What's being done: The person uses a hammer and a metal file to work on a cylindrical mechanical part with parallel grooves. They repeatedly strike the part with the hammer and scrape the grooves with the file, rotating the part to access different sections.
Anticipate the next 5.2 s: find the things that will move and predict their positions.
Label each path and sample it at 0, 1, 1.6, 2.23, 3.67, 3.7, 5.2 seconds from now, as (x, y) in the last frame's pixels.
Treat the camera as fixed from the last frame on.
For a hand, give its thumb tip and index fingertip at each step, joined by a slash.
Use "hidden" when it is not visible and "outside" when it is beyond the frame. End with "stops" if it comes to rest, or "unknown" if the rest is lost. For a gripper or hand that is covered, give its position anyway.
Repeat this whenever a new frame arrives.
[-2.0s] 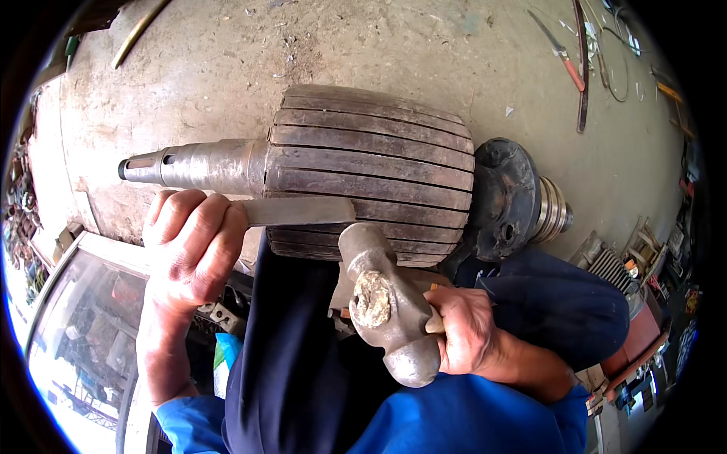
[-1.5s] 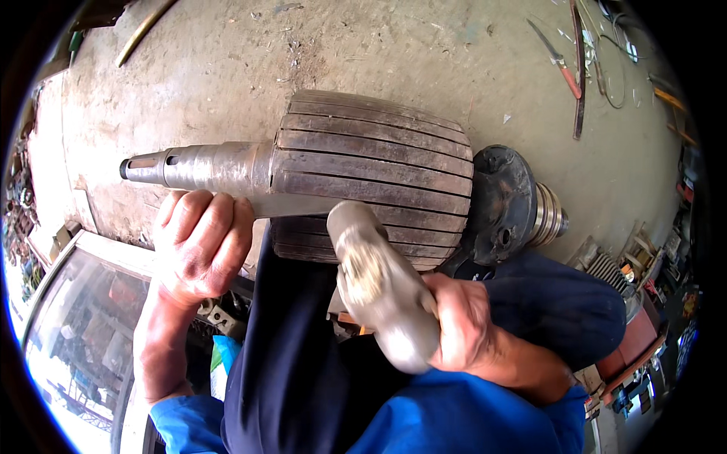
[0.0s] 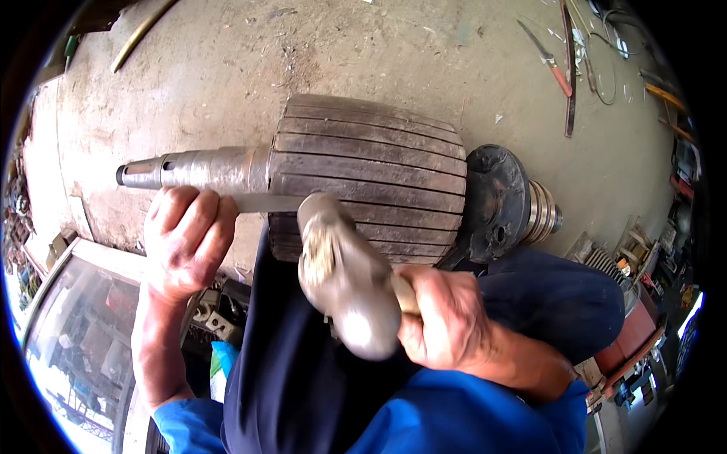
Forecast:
ball-peen hammer: (350, 278) (425, 328) (399, 281) (403, 303) (430, 289) (426, 254) (488, 291)
flat metal file: (264, 203) (333, 211) (325, 205) (330, 194) (364, 203) (359, 203) (395, 204)
left hand: (223, 223)/(229, 198) (280, 236)/(302, 214) (280, 232)/(302, 203) (269, 210)/(293, 185) (310, 221)/(337, 193) (307, 221)/(336, 193) (344, 239)/(364, 215)
right hand: (371, 311)/(392, 280) (433, 342)/(450, 309) (420, 316)/(443, 284) (426, 324)/(449, 296) (449, 304)/(459, 281) (449, 299)/(457, 276) (463, 305)/(476, 280)

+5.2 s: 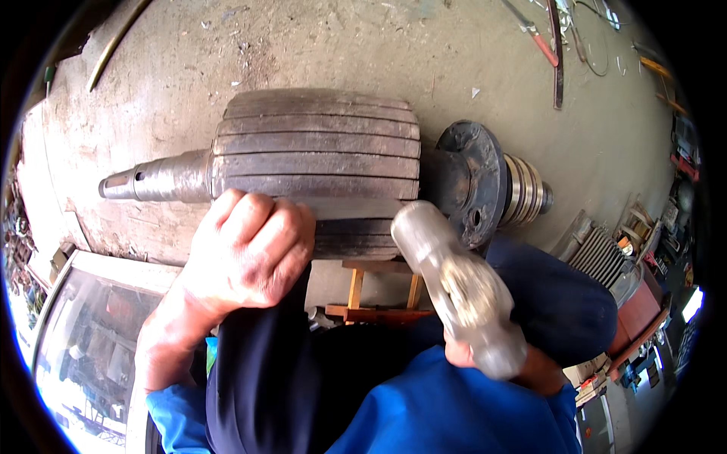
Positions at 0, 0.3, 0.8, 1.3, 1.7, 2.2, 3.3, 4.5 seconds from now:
ball-peen hammer: (460, 289) (483, 222) (451, 88) (449, 96) stops
flat metal file: (335, 209) (310, 207) (121, 209) (189, 228) (420, 210) (460, 214) (356, 198) (488, 217)
left hand: (288, 248)/(301, 223) (263, 234)/(279, 203) (123, 237)/(120, 228) (235, 268)/(218, 252) (248, 244)/(237, 231) (188, 232)/(192, 228) (189, 228)/(190, 226) (245, 255)/(236, 247)
right hand: (426, 307)/(440, 280) (453, 291)/(466, 252) (497, 117)/(476, 88) (378, 305)/(360, 209) (449, 236)/(453, 223) (490, 229)/(486, 217) (412, 217)/(366, 200) (526, 245)/(506, 219)

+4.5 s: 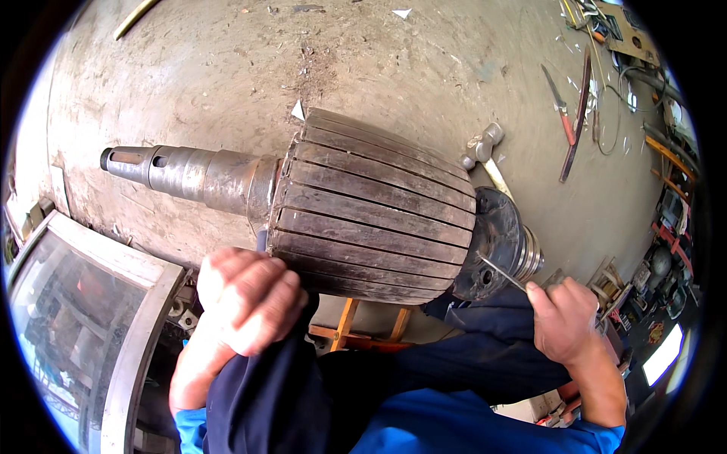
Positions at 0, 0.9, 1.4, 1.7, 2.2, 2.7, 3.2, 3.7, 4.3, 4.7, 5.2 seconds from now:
flat metal file: (511, 279) (406, 246) (482, 250) (436, 232) (383, 217) (366, 206) (373, 196) (412, 210) (476, 210) (360, 181) (428, 179)
left hand: (292, 281)/(294, 277) (347, 305)/(355, 297) (354, 306)/(364, 288) (357, 310)/(368, 285) (356, 309)/(371, 284) (363, 316)/(398, 287) (365, 317)/(404, 285) (367, 317)/(390, 288) (386, 304)/(399, 283) (383, 308)/(399, 277) (388, 303)/(393, 286)
right hand: (535, 306)/(527, 285) (453, 269)/(429, 240) (518, 265)/(502, 246) (481, 250)/(459, 223) (441, 235)/(409, 207) (414, 219)/(378, 197) (420, 208)/(377, 186) (452, 223)/(418, 202) (507, 226)/(496, 204) (410, 203)/(385, 174) (461, 215)/(440, 166)

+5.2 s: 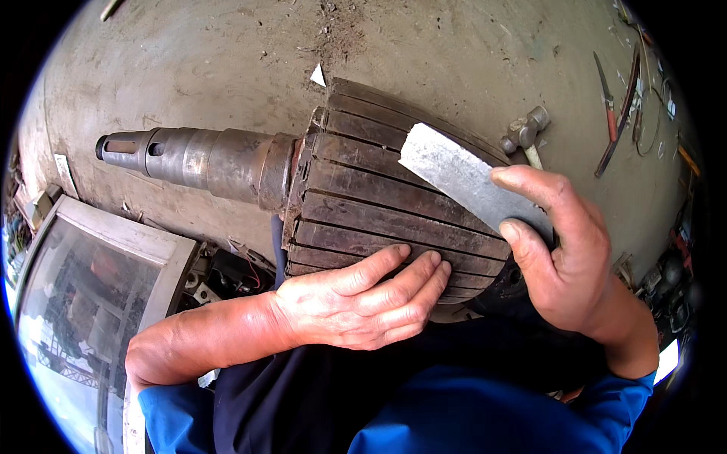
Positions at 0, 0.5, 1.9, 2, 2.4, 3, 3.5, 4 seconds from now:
flat metal file: (477, 187) (480, 247) (391, 138) (422, 131) (438, 185) (492, 170) (558, 263) (542, 270)
grooved cylindrical rotor with shaft: (392, 193) (390, 199) (385, 194) (384, 188) (381, 194) (410, 196) (406, 199) (405, 201)
left hand: (413, 310)/(420, 292) (407, 309)/(413, 287) (408, 317)/(451, 275) (409, 311)/(452, 269) (406, 311)/(450, 269) (376, 305)/(427, 275) (369, 295)/(408, 272) (370, 298)/(410, 273)
right hand: (508, 234)/(496, 177) (489, 274)/(486, 233) (373, 140)/(369, 131) (404, 140)/(397, 125) (429, 189)/(405, 163) (480, 187)/(473, 171) (548, 271)/(558, 260) (524, 269)/(538, 264)

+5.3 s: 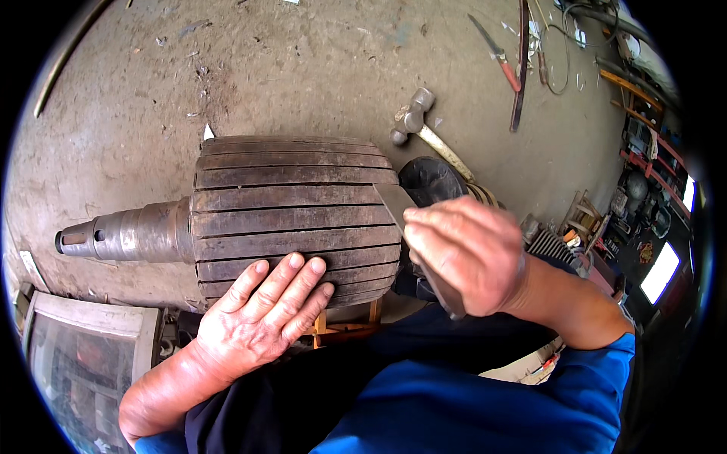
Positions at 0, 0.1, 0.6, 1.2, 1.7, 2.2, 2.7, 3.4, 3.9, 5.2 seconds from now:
flat metal file: (418, 247) (423, 240) (426, 147) (395, 243) (393, 186) (403, 142) (366, 246) (358, 144) (375, 230) (336, 130)
left hand: (294, 315)/(320, 285) (292, 314)/(320, 285) (296, 312)/(331, 281) (302, 315)/(332, 284) (302, 313)/(333, 280) (307, 312)/(332, 282) (311, 315)/(334, 282) (302, 312)/(333, 276) (300, 314)/(330, 284) (304, 313)/(334, 278)
right hand: (424, 253)/(414, 228) (431, 236)/(413, 215) (415, 159)/(425, 165) (390, 237)/(378, 220) (384, 188)/(362, 175) (393, 147)/(389, 138) (368, 255)/(346, 223) (337, 159)/(363, 154) (364, 234)/(354, 211) (316, 140)/(338, 150)

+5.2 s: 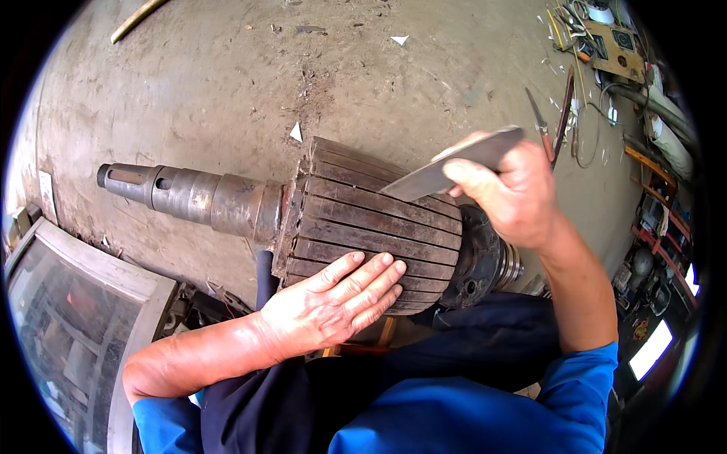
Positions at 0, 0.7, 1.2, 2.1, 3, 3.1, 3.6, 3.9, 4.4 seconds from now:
flat metal file: (452, 165) (407, 223) (409, 159) (402, 162) (389, 141) (384, 137) (371, 152) (359, 128) (397, 145)
grooved cylindrical rotor with shaft: (368, 227) (358, 226) (366, 226) (351, 226) (347, 226) stops
left hand: (356, 311)/(391, 285) (362, 313)/(395, 287) (364, 314)/(399, 286) (375, 313)/(403, 280) stops
right hand: (442, 167)/(444, 179) (403, 236)/(393, 205) (395, 160)/(410, 171) (390, 169)/(384, 160) (376, 144)/(378, 139) (374, 131)/(377, 139) (360, 159)/(352, 143) (344, 133)/(354, 136) (385, 143)/(387, 146)

